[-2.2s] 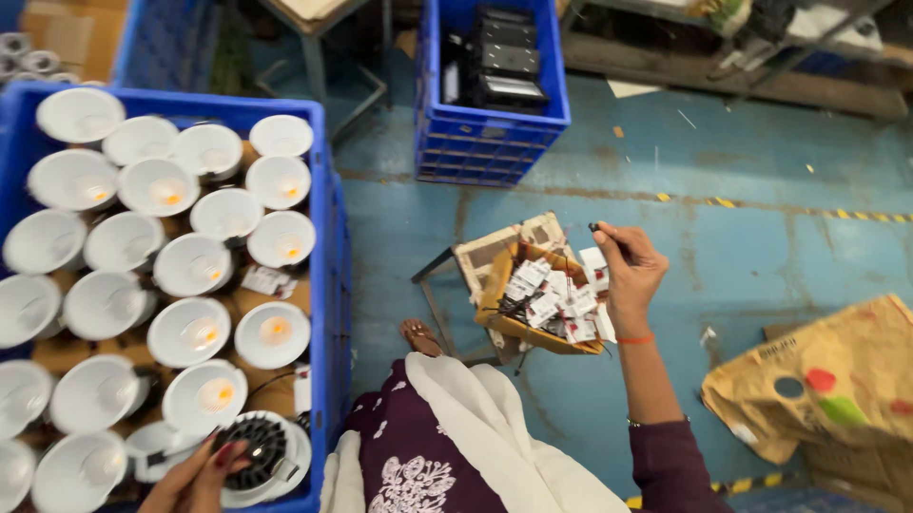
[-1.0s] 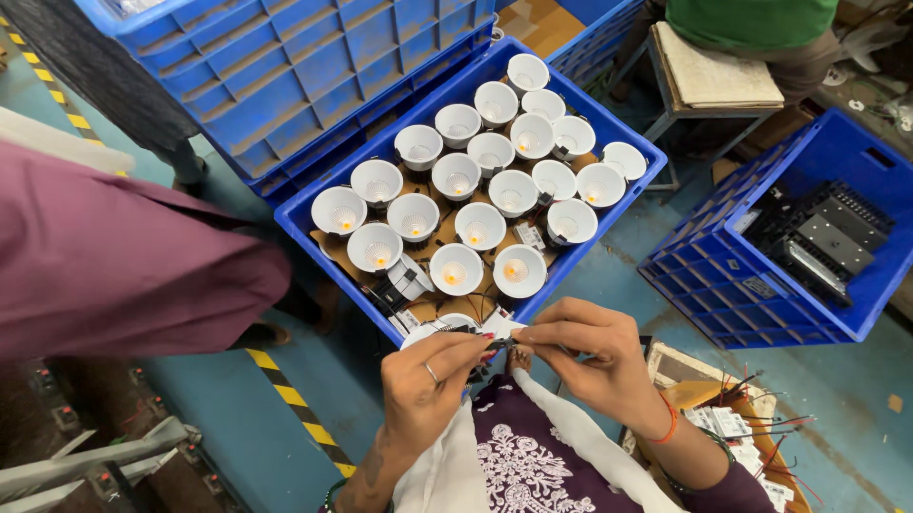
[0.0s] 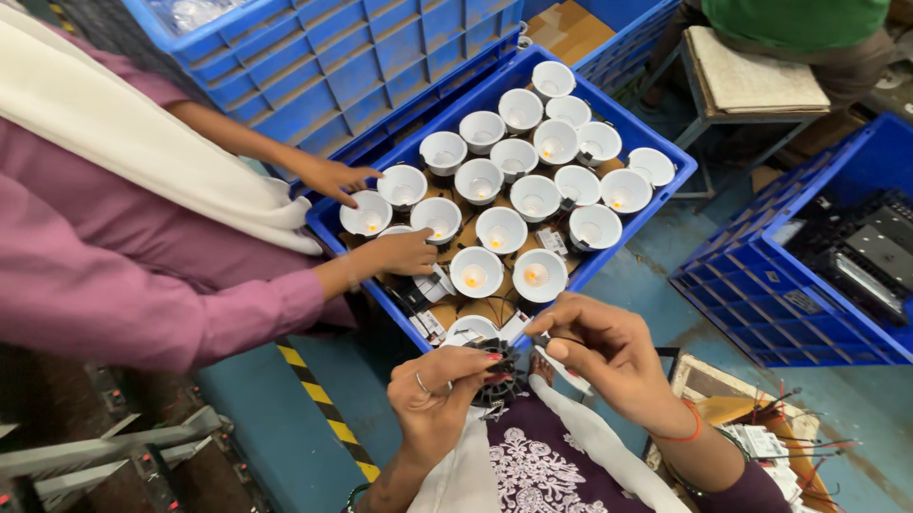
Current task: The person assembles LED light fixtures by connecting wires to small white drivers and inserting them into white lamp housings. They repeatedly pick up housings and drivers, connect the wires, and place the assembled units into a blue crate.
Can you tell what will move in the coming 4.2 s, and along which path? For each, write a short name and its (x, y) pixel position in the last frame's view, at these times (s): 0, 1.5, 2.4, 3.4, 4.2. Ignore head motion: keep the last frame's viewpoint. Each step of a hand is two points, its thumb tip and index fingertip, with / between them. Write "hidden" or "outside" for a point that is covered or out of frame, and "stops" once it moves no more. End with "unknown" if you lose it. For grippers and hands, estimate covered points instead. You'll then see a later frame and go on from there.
white lamp housing with black heat sink: (482, 368) (433, 362) (447, 369) (427, 364) (407, 381)
small white LED driver with wires: (571, 373) (525, 375) hidden hidden hidden
left hand: (488, 367)/(490, 357) (442, 370)/(456, 346) (439, 340)/(443, 333) (442, 357)/(439, 345) (439, 385)/(442, 360)
right hand: (548, 351)/(531, 334) (485, 365)/(480, 356) (503, 323)/(472, 284) (487, 349)/(477, 333) (487, 365)/(474, 352)

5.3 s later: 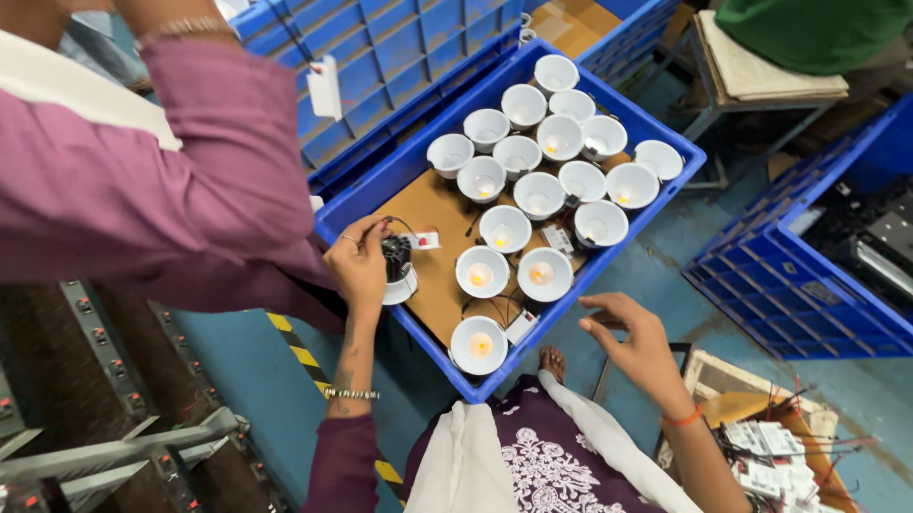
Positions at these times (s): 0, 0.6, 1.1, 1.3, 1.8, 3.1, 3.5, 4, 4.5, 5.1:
white lamp housing with black heat sink: (392, 268) (404, 241) (420, 237) (420, 237) (420, 237) (420, 237) (420, 237) hidden hidden hidden
white lamp housing with black heat sink: (482, 271) (482, 271) (446, 284) (440, 278) (416, 305) hidden hidden (412, 304) stops
small white LED driver with wires: (421, 241) (411, 203) (425, 205) (425, 205) (425, 205) (425, 205) (425, 205) hidden hidden hidden
small white LED driver with wires: hidden hidden hidden hidden hidden hidden hidden (802, 436) (812, 429) (780, 421)
left hand: (377, 224)/(378, 217) (426, 243)/(410, 224) (430, 281)/(444, 262) (423, 271)/(443, 258) (465, 296)/(471, 294) (456, 280)/(453, 273) (454, 283)/(453, 275) (461, 285)/(457, 276) (457, 283)/(458, 276) (465, 284)/(463, 279)
right hand: (585, 324)/(585, 301) (678, 364)/(686, 349) (757, 419)/(769, 412) (766, 440)/(778, 437) (794, 448)/(798, 449) (835, 427)/(834, 429) (824, 423)/(827, 416) outside outside (893, 411)/(905, 404)

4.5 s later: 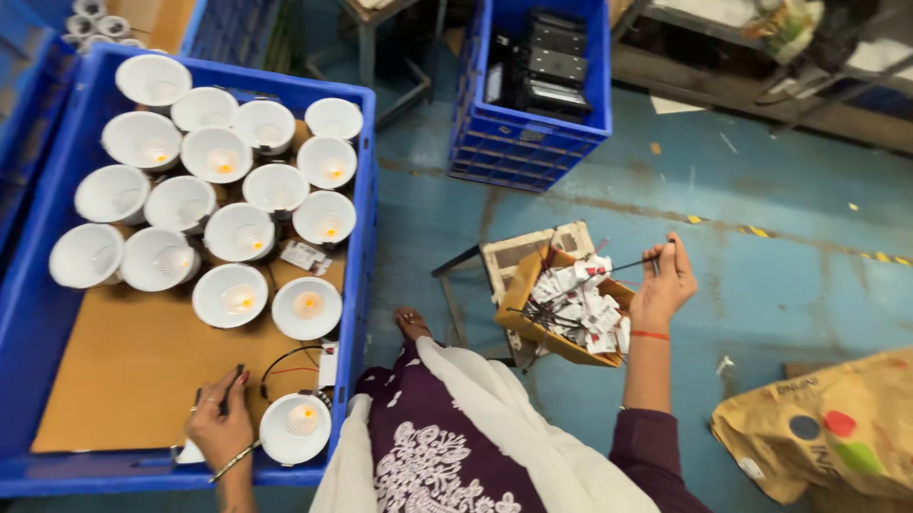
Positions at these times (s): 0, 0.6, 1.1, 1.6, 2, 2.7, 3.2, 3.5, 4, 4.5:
white lamp housing with black heat sink: (194, 447) (203, 438) (206, 448) (182, 456) (228, 370) (198, 393) (218, 403) (126, 409) (101, 401) (162, 376)
small white LED driver with wires: (592, 269) (574, 274) (587, 256) (337, 288) hidden hidden hidden (231, 348) (110, 356) (185, 329)
left hand: (240, 380)/(236, 371) (251, 373)/(246, 368) (251, 375)/(239, 370) (221, 379)/(214, 373) (229, 382)/(218, 371) (229, 371)/(216, 351) (230, 389)/(219, 367) (114, 406)/(92, 393) (66, 404)/(54, 396) (147, 398)/(119, 394)
right hand: (671, 245)/(675, 235) (622, 228)/(626, 217) (646, 194)/(651, 191) (329, 275)/(321, 264) (267, 330)/(254, 318) (255, 340)/(225, 337) (259, 354)/(236, 351) (256, 308)/(220, 281) (427, 207)/(421, 197) (588, 266)/(591, 260)

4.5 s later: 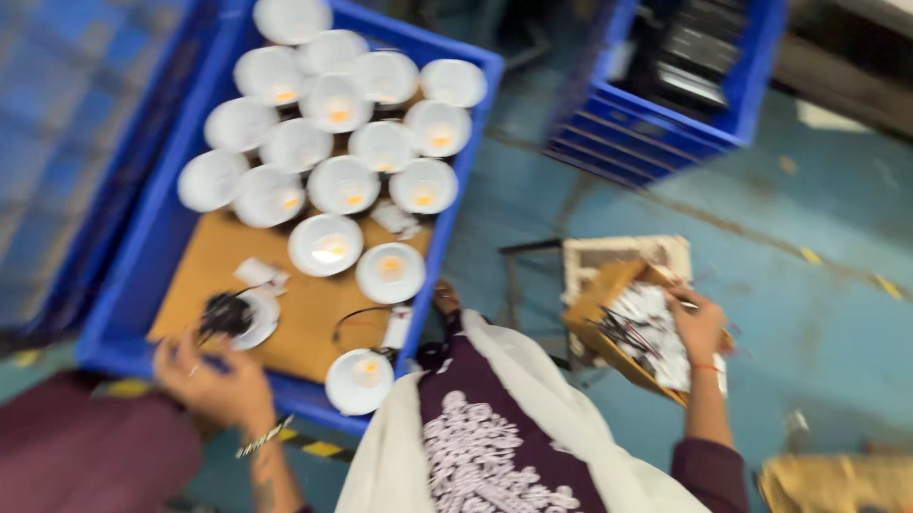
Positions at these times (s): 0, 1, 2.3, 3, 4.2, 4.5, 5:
white lamp housing with black heat sink: (389, 272) (389, 272) (380, 266) (286, 344) (288, 366) stops
small white LED driver with wires: hidden hidden (722, 320) (712, 290) (706, 307) (702, 290) (694, 287)
small white LED driver with wires: (398, 326) (398, 326) (398, 326) (398, 326) (398, 326) (404, 324) (409, 303)
left hand: (220, 341)/(197, 333) (289, 306)/(287, 293) (392, 292)/(396, 242) (316, 361)/(289, 311) (359, 311)/(356, 300) (398, 336)/(394, 323) (375, 301)/(384, 287)
right hand: (666, 293)/(670, 287) (599, 316)/(596, 306) (840, 331)/(834, 326) (821, 303)/(816, 296) (810, 294)/(806, 284) (799, 286)/(791, 281) (802, 271)/(795, 269)

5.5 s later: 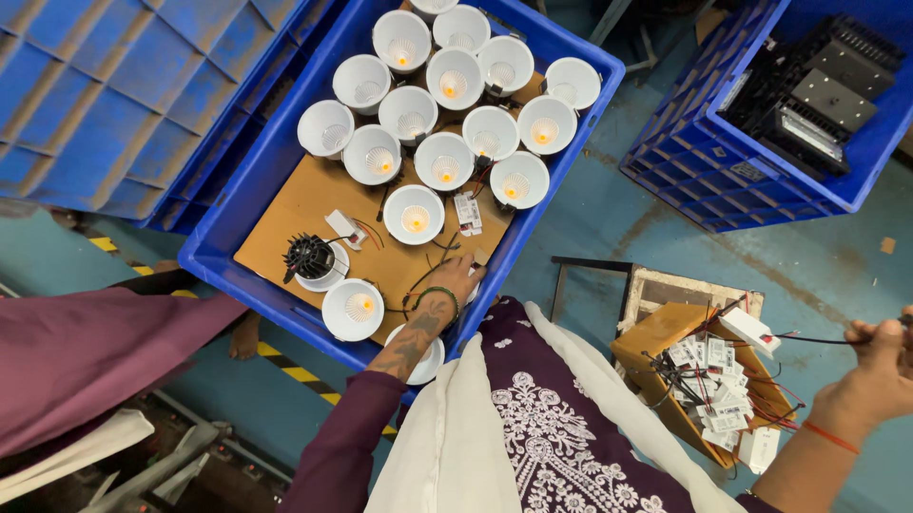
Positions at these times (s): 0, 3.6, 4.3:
white lamp housing with black heat sink: (414, 214) hidden (427, 345)
small white LED driver with wires: (749, 329) hidden (551, 336)
right hand: (881, 336)/(892, 323) (714, 277)/(725, 266) (534, 313)/(530, 295)

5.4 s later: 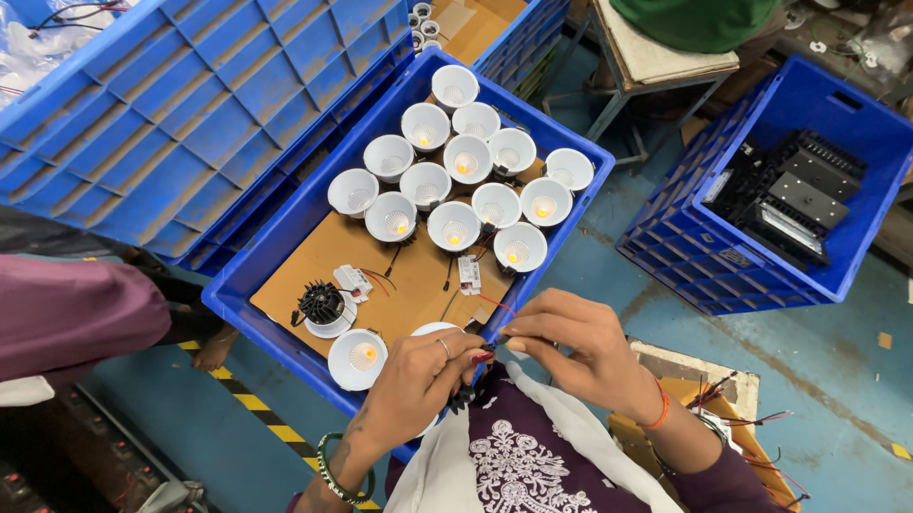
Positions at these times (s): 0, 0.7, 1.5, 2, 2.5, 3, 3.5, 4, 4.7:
white lamp housing with black heat sink: (445, 362) (440, 357) (471, 360) (452, 367) (422, 339) (432, 324) (431, 322) (453, 351) (457, 342)
small white LED driver with wires: hidden hidden (532, 335) (539, 331) (546, 327) (553, 322) (521, 328) (510, 336) (519, 349)
left hand: (468, 353)/(483, 348) (480, 366)/(485, 352) (469, 340)/(481, 331) (454, 357)/(467, 345) (419, 323)/(416, 309) (456, 323)/(456, 305) (471, 317)/(474, 301) (472, 317)/(486, 308) (472, 319)/(479, 309)
right hand: (515, 345)/(507, 329) (515, 355)/(507, 344) (523, 325)/(517, 306) (486, 348)/(474, 330) (497, 327)/(471, 309) (532, 297)/(529, 279) (529, 302)/(522, 284) (532, 327)/(513, 308) (522, 315)/(506, 293)

